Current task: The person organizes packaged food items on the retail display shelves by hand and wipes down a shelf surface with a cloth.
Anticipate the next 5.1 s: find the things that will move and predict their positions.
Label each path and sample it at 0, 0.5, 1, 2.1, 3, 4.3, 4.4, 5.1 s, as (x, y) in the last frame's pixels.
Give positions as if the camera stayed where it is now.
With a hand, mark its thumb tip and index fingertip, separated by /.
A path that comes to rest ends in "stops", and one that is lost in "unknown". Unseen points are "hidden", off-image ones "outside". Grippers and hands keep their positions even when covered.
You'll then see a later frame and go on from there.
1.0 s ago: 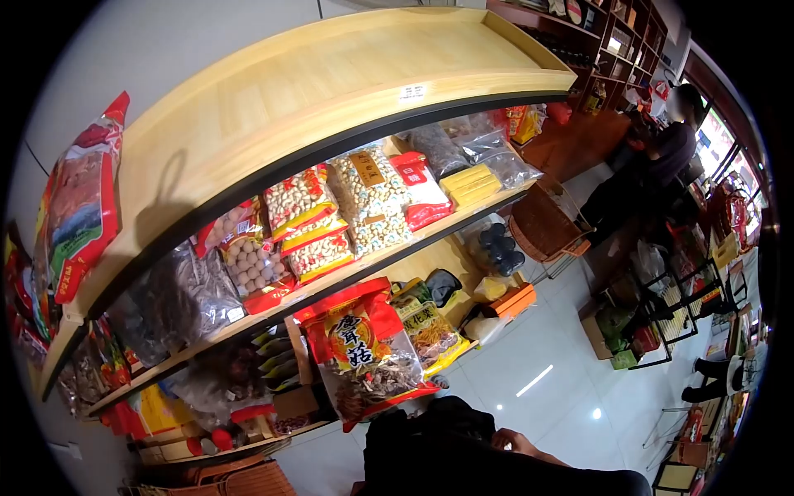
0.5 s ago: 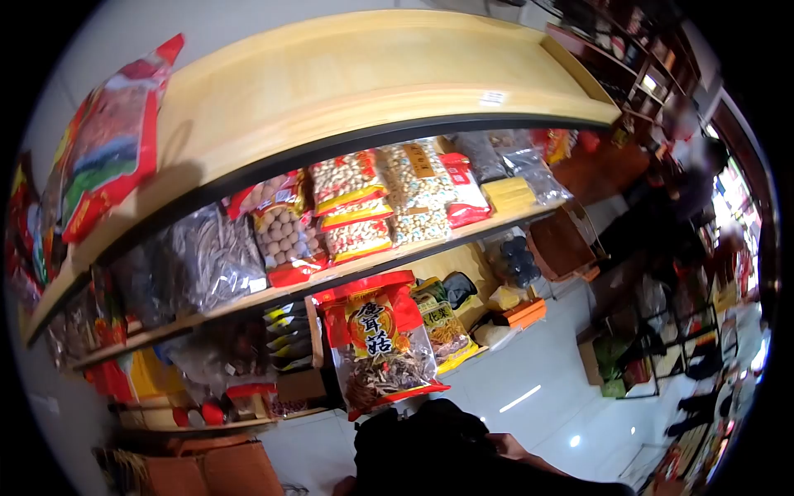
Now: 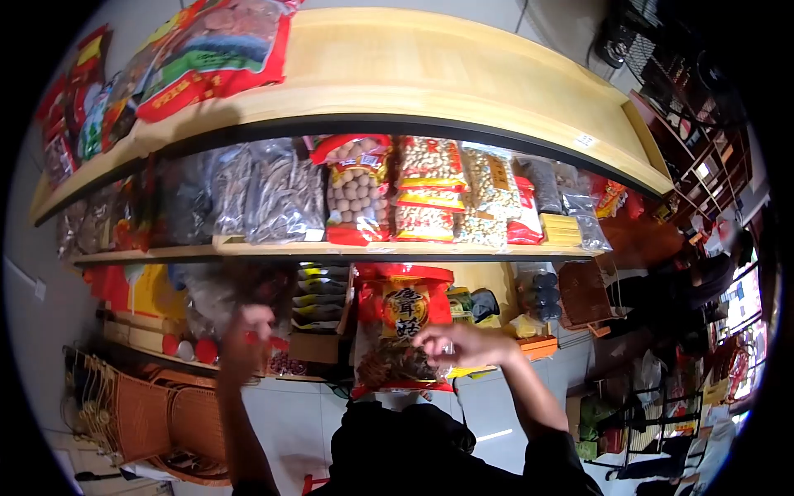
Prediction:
red bag of dried red mushrooms: (221, 52) (224, 45) (241, 38) (406, 197) (501, 378) (478, 320) (480, 320) (474, 316)
left hand: (260, 332)/(262, 319) (139, 80)/(136, 76) (166, 50)/(168, 65) (309, 279)/(328, 229) (505, 393)/(493, 375) (480, 327)/(457, 315) (480, 327)/(458, 316) (483, 334)/(464, 320)
right hand: (434, 362)/(420, 345) (262, 54)/(283, 38) (237, 37)/(275, 37) (511, 327)/(555, 262) (544, 396)/(542, 383) (512, 324)/(509, 318) (510, 324)/(508, 319) (507, 328)/(505, 320)

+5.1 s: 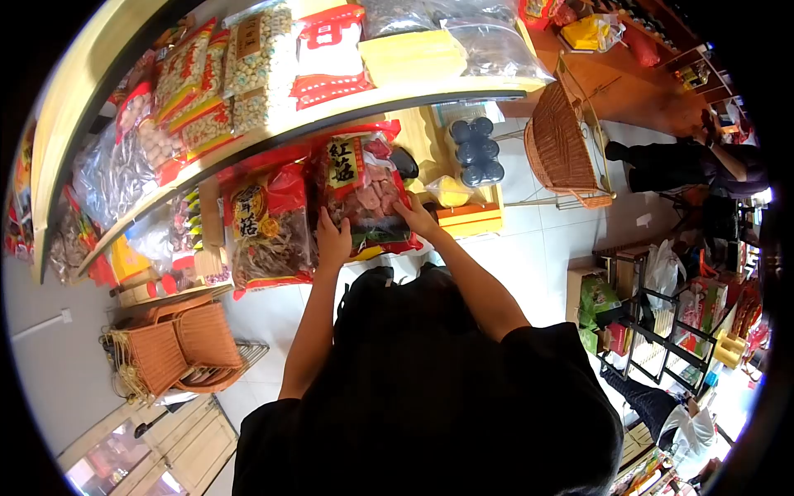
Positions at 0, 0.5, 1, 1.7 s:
red bag of dried red mushrooms: (363, 188) (372, 188) (378, 175) (378, 172)
left hand: (346, 218)/(322, 204) (351, 211)/(328, 196) (359, 210)/(339, 193) (353, 191)/(348, 188)
right hand: (394, 203)/(406, 189) (400, 221)/(409, 202) (405, 208)/(413, 193) (409, 200)/(413, 195)

